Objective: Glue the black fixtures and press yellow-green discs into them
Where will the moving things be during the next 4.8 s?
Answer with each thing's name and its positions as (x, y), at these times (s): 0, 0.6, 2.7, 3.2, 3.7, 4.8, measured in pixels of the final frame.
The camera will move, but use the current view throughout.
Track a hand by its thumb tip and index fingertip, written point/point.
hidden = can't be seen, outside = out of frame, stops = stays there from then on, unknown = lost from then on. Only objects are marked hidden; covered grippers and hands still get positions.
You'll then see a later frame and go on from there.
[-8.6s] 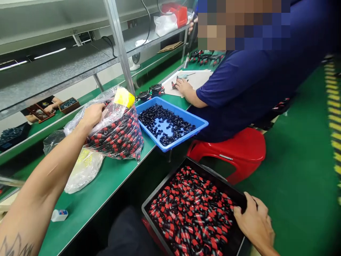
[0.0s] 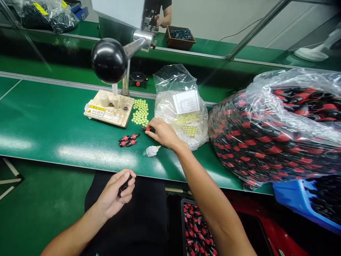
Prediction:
red and black plastic part: (150, 129) (147, 174) hidden hidden (148, 189) (195, 216)
left hand: (131, 171)/(134, 176) (143, 164)/(144, 168) unknown
right hand: (149, 130)/(150, 129) (143, 177)/(142, 170) unknown

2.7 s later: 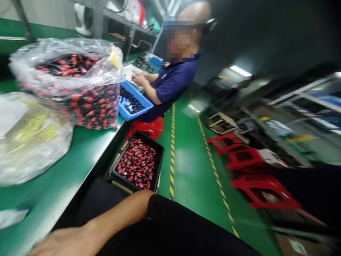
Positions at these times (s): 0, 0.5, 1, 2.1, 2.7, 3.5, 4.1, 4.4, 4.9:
red and black plastic part: hidden hidden (73, 238) (116, 187) hidden hidden hidden hidden hidden
red and black plastic part: outside outside outside outside outside outside (55, 254) outside (63, 249)

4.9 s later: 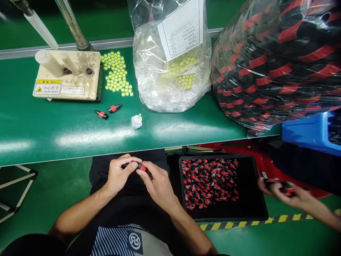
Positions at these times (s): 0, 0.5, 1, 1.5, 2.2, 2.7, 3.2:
red and black plastic part: (141, 167) (186, 176) hidden hidden hidden hidden hidden
red and black plastic part: (102, 114) (102, 114) (102, 114) (107, 149) (131, 171) (135, 178) hidden
left hand: (138, 162)/(141, 162) (146, 161)/(151, 169) (140, 168)/(138, 174) (119, 173)/(124, 176) (122, 162)/(127, 163) (135, 171)/(141, 173) (142, 169)/(143, 172)
right hand: (139, 169)/(138, 171) (189, 174)/(184, 180) (128, 155)/(126, 147) (108, 152)/(107, 149) (131, 172)/(130, 168) (139, 172)/(133, 182) (204, 173)/(194, 172)

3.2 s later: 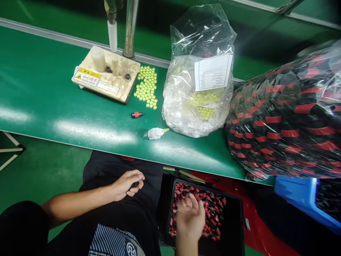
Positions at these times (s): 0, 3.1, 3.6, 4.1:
right hand: (200, 200)/(190, 196) (329, 63)/(336, 56) outside unknown

